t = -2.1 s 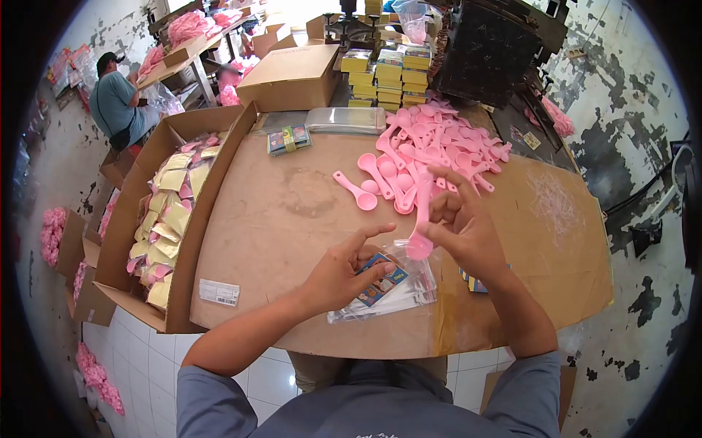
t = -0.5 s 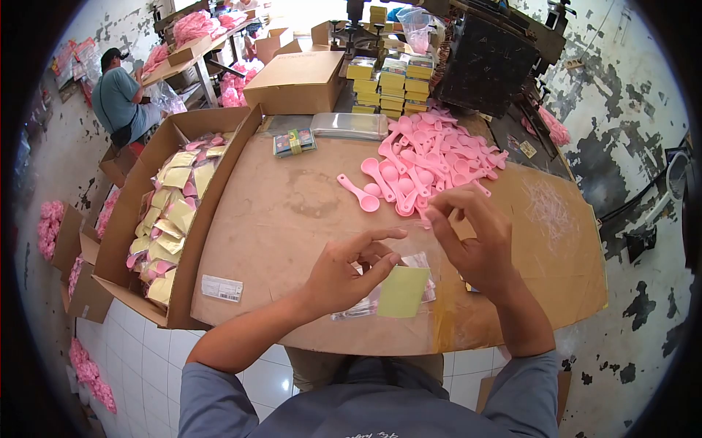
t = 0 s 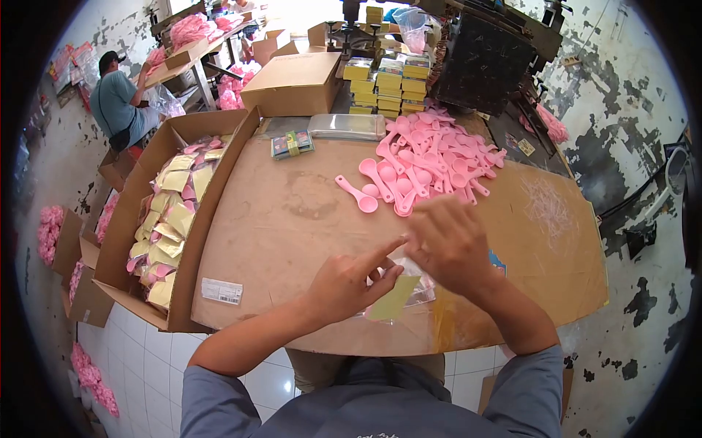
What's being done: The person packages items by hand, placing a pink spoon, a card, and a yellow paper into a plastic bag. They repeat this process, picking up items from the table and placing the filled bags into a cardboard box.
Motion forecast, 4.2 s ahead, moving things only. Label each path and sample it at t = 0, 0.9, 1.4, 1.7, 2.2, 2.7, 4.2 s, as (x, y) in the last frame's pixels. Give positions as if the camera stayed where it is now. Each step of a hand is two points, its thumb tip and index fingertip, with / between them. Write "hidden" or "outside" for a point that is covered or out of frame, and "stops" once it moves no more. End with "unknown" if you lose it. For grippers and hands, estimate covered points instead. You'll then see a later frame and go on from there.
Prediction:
blue printed card with yellow back: (393, 298) (405, 275) (404, 276) (405, 276) (405, 275) (404, 254) hidden
clear plastic bag: (396, 287) (405, 266) (404, 270) (405, 272) (405, 273) (402, 252) hidden
left hand: (393, 274)/(400, 239) (388, 252)/(395, 241) (383, 256)/(391, 246) (378, 250)/(389, 247) (384, 255)/(391, 245) (385, 255)/(389, 243) (380, 255)/(377, 244)
right hand: (416, 237)/(418, 223) (417, 269)/(411, 242) (422, 249)/(415, 243) (429, 252)/(417, 246) (423, 255)/(415, 245) (423, 258)/(412, 238) (440, 240)/(439, 228)

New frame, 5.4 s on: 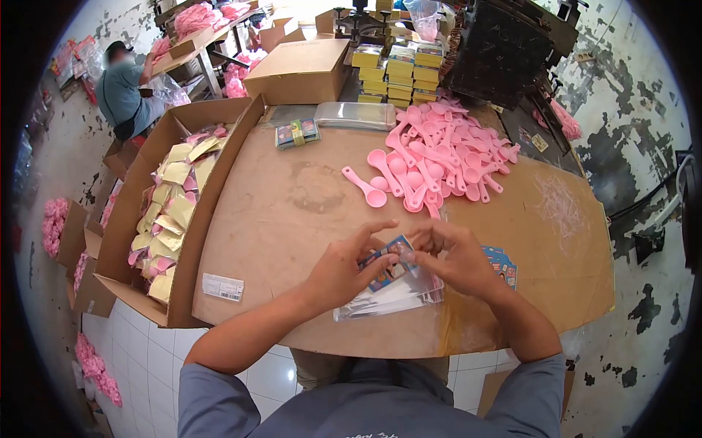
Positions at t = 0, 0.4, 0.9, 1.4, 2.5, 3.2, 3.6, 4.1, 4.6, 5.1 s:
pink plastic spoon: (365, 187) (365, 187) (401, 211) (416, 230) (391, 270) (385, 299) (381, 312) (391, 302) stops
blue printed card with yellow back: (387, 264) (359, 246) (371, 257) (383, 274) (380, 276) (407, 290) (400, 294) (400, 277) stops
clear plastic bag: (396, 260) (370, 226) (384, 243) (393, 262) (390, 269) (408, 282) (403, 285) (401, 267) stops
left hand: (390, 263)/(390, 222) (369, 228)/(358, 194) (378, 242)/(373, 201) (391, 260)/(396, 235) (388, 251)/(406, 235) (399, 269)/(403, 231) (401, 273)/(406, 234) (390, 250)/(396, 238) (387, 251)/(395, 242) (389, 250)/(395, 254)
right hand: (410, 257)/(408, 243) (371, 181)/(369, 183) (398, 213)/(396, 182) (419, 222)/(425, 179) (421, 255)/(413, 248) (418, 243)/(420, 231) (444, 221)/(443, 211) (571, 227)/(573, 203) (565, 204)/(565, 171) (559, 198)/(557, 179)

